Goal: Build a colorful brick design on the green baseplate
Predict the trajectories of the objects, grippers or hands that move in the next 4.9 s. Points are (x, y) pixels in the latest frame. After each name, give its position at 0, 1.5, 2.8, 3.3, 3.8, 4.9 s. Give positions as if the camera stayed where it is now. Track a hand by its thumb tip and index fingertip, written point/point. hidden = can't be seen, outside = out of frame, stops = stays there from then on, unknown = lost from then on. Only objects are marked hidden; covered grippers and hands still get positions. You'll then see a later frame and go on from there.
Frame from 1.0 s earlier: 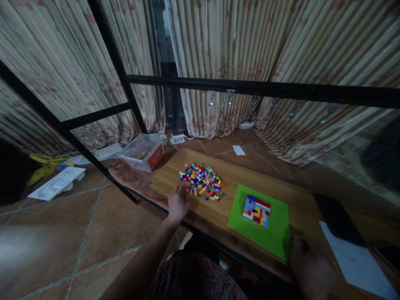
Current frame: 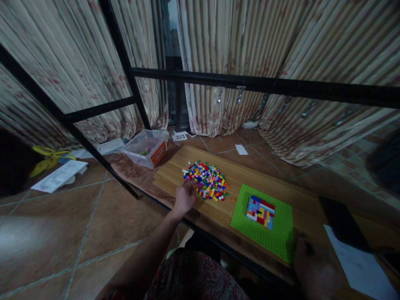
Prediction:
small yellow brick: hidden (256, 227) (255, 210) hidden hidden hidden
small purple brick: hidden hidden (229, 226) (229, 227) (234, 225) (246, 235)
left hand: (192, 189)/(198, 183) (256, 228)/(253, 222) (230, 225)/(228, 222) (230, 226)/(227, 223) (235, 225)/(232, 223) (248, 236)/(243, 236)
right hand: (303, 241)/(305, 243) (259, 234)/(254, 226) (259, 210)/(254, 211) (257, 211)/(253, 210) (257, 215)/(251, 210) (250, 238)/(245, 236)

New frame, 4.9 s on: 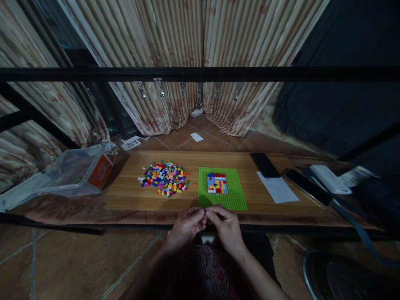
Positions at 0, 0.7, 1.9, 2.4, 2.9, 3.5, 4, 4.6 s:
small purple brick: (205, 212) (216, 191) (215, 185) hidden hidden hidden hidden hidden
small green brick: hidden hidden (195, 210) (196, 210) (198, 209) (216, 207) (227, 181) (226, 181)
left hand: (206, 212)/(204, 213) (198, 206)/(198, 208) (195, 207)/(196, 209) (194, 207)/(196, 210) (198, 206)/(198, 206) (218, 206)/(214, 204) (208, 200)/(205, 199) (207, 200)/(205, 200)
right hand: (208, 213)/(205, 213) (217, 192)/(216, 190) (216, 186)/(218, 186) (217, 184)/(220, 183) (220, 185)/(220, 183) (219, 213)/(213, 208) (230, 184)/(227, 183) (226, 182)/(225, 182)

